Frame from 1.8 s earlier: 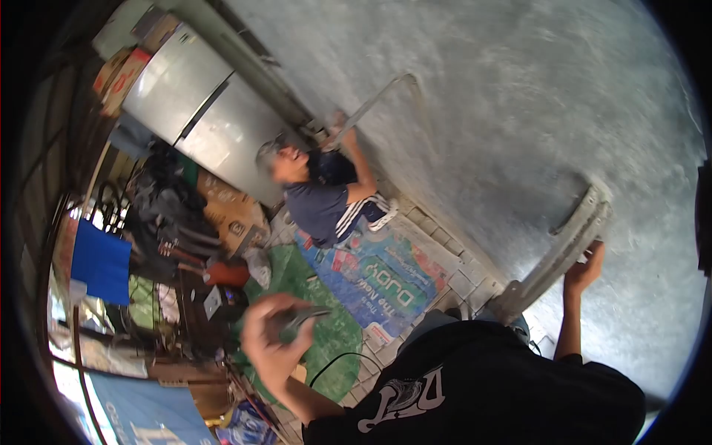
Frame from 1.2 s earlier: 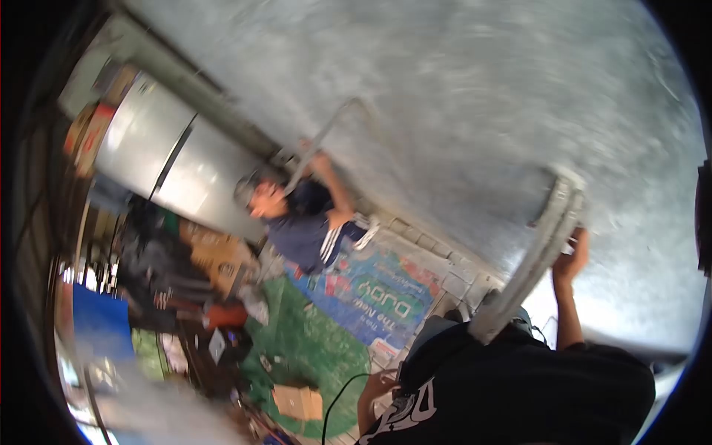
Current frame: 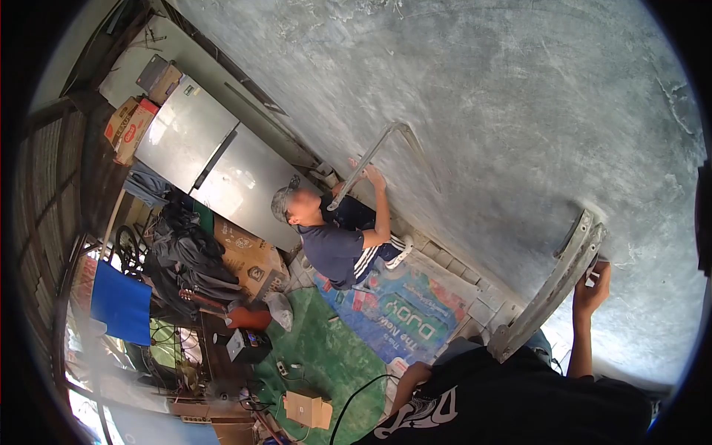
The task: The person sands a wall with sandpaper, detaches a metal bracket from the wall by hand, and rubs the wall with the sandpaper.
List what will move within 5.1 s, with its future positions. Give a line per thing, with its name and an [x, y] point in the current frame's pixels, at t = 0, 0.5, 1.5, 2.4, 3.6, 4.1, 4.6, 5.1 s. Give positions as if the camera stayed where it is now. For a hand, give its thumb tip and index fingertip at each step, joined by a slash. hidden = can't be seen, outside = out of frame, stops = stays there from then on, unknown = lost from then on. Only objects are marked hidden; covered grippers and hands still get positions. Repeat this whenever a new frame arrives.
folded piece of sandpaper: [592, 277] [596, 275] [581, 273] [583, 265] [584, 271] [584, 265] [589, 261] [578, 270]

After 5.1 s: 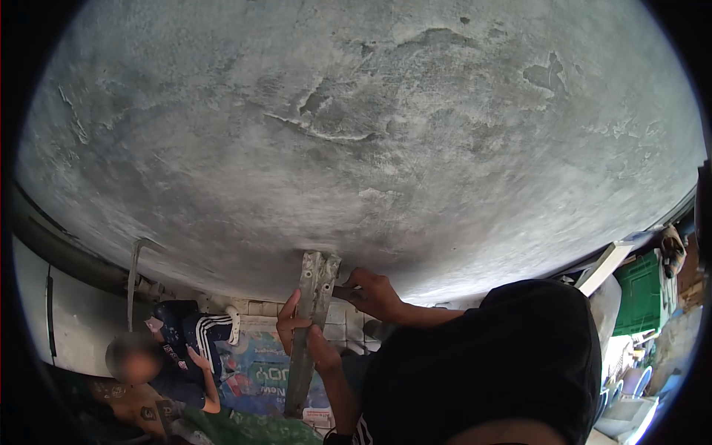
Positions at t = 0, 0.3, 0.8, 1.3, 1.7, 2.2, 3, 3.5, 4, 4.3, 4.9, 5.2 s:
folded piece of sandpaper: [346, 293] [353, 297] [360, 303] [353, 300] [372, 334] [492, 261] [428, 340] [374, 227] [448, 259] [426, 284] [395, 299] [374, 312]
left hand: [312, 331]/[302, 315] [316, 325]/[307, 324] [307, 328]/[299, 316] [317, 326]/[312, 329] [318, 343]/[296, 320] [221, 435]/[187, 418] [158, 420]/[124, 394] unknown
right hand: [349, 293]/[352, 284] [358, 302]/[355, 287] [362, 306]/[347, 288] [356, 304]/[351, 295] [369, 356]/[363, 349] [639, 263]/[609, 232] [463, 397]/[430, 337] [596, 287]/[551, 244] [548, 296]/[498, 220] [428, 276]/[428, 242] [394, 305]/[388, 283] [369, 315]/[365, 304]

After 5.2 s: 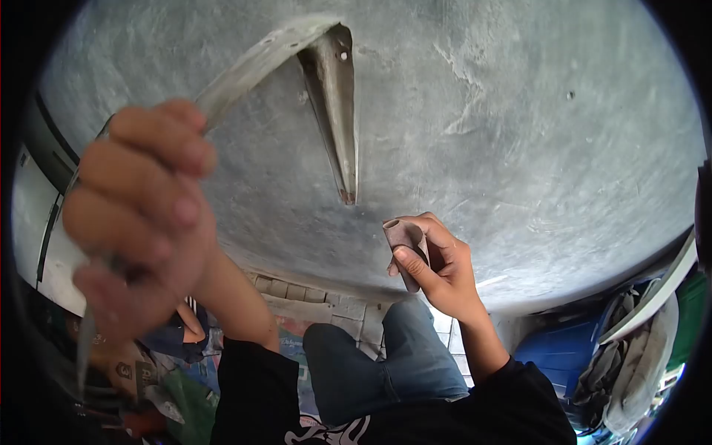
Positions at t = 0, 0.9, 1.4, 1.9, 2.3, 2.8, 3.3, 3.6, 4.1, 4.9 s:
folded piece of sandpaper: [407, 249] [408, 226] [357, 164] [373, 131] [383, 116] [379, 99] [356, 49] [349, 47] [344, 39] [418, 245]
left hand: [98, 282]/[150, 263] [88, 184]/[124, 163] [83, 177]/[118, 152] [74, 193]/[113, 161] [76, 190]/[115, 159] [78, 189]/[113, 164] [79, 190]/[112, 163] [80, 190]/[116, 160] [79, 197]/[122, 164] [75, 195]/[114, 162]
right hand: [396, 254]/[391, 230] [398, 215]/[411, 193] [370, 168]/[367, 152] [379, 147]/[384, 134] [389, 133]/[395, 130] [388, 104]/[397, 103] [347, 36]/[392, 52] [375, 50]/[381, 51] [381, 43]/[382, 45] [418, 247]/[427, 225]

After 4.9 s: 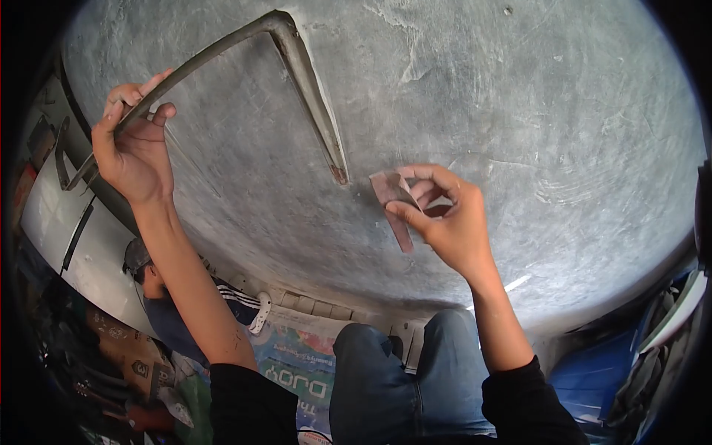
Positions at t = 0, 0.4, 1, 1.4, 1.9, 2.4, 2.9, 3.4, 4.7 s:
folded piece of sandpaper: [396, 204] [415, 288] [409, 312] [407, 319] [402, 322] [404, 320] [404, 321] [405, 313] [396, 325]
left hand: [108, 110]/[137, 95] [93, 106]/[129, 73] [405, 302]/[405, 297] [403, 311]/[400, 307] [401, 314]/[395, 305] [397, 312]/[392, 303] [398, 313]/[392, 303] [390, 311]/[384, 306] [390, 316]/[391, 310]
right hand: [396, 205]/[404, 182] [412, 285]/[415, 272] [410, 307]/[409, 302] [410, 316]/[410, 311] [408, 315]/[406, 314] [411, 311]/[407, 313] [409, 313]/[407, 314] [393, 332]/[397, 315] [404, 335]/[396, 314]

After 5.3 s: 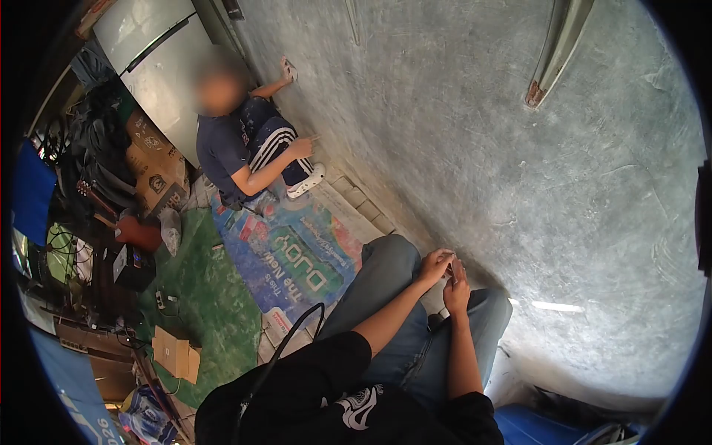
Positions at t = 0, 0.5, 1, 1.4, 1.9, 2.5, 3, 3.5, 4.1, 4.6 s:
folded piece of sandpaper: [452, 268] [452, 264] [457, 262] [465, 268] [477, 255] [559, 172] [480, 119] [576, 165] [478, 126] [589, 184]
left hand: [453, 256]/[452, 253] [452, 256]/[449, 252] [462, 259]/[455, 252] [466, 269]/[459, 257] [445, 217]/[440, 202] [470, 211]/[475, 207] [479, 274]/[485, 271] [463, 275]/[464, 271] [453, 262]/[456, 259] [474, 267]/[477, 264]
right hand: [452, 282]/[456, 257] [453, 282]/[456, 260] [459, 277]/[461, 257] [464, 278]/[469, 261] [472, 274]/[476, 243] [555, 195]/[546, 159] [491, 134]/[476, 114] [590, 187]/[557, 151] [492, 141]/[471, 120] [582, 213]/[573, 170]

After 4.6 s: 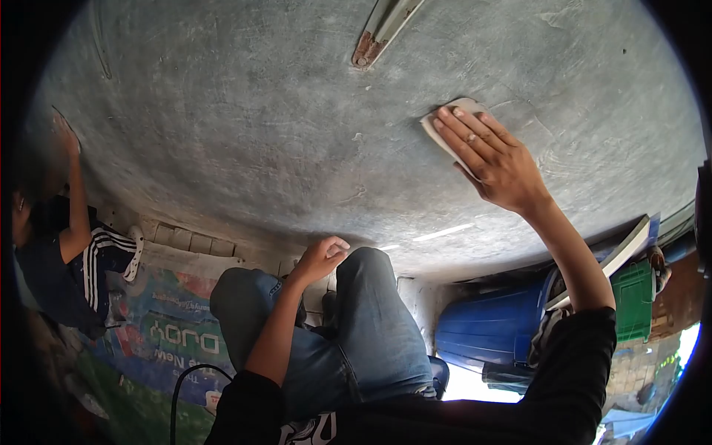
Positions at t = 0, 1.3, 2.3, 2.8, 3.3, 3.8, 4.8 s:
folded piece of sandpaper: [456, 132] [267, 148] [379, 145] [380, 138] [323, 162] [328, 228] [365, 197]
left hand: [344, 254]/[345, 249] [330, 265]/[329, 259] [322, 255]/[321, 248] [327, 258]/[326, 251] [323, 246]/[325, 239] [318, 228]/[315, 213] [307, 221]/[314, 204]
right hand: [454, 163]/[433, 126] [290, 184]/[256, 149] [384, 173]/[361, 147] [385, 170]/[363, 143] [338, 193]/[315, 169] [330, 249]/[331, 235] [361, 186]/[369, 194]

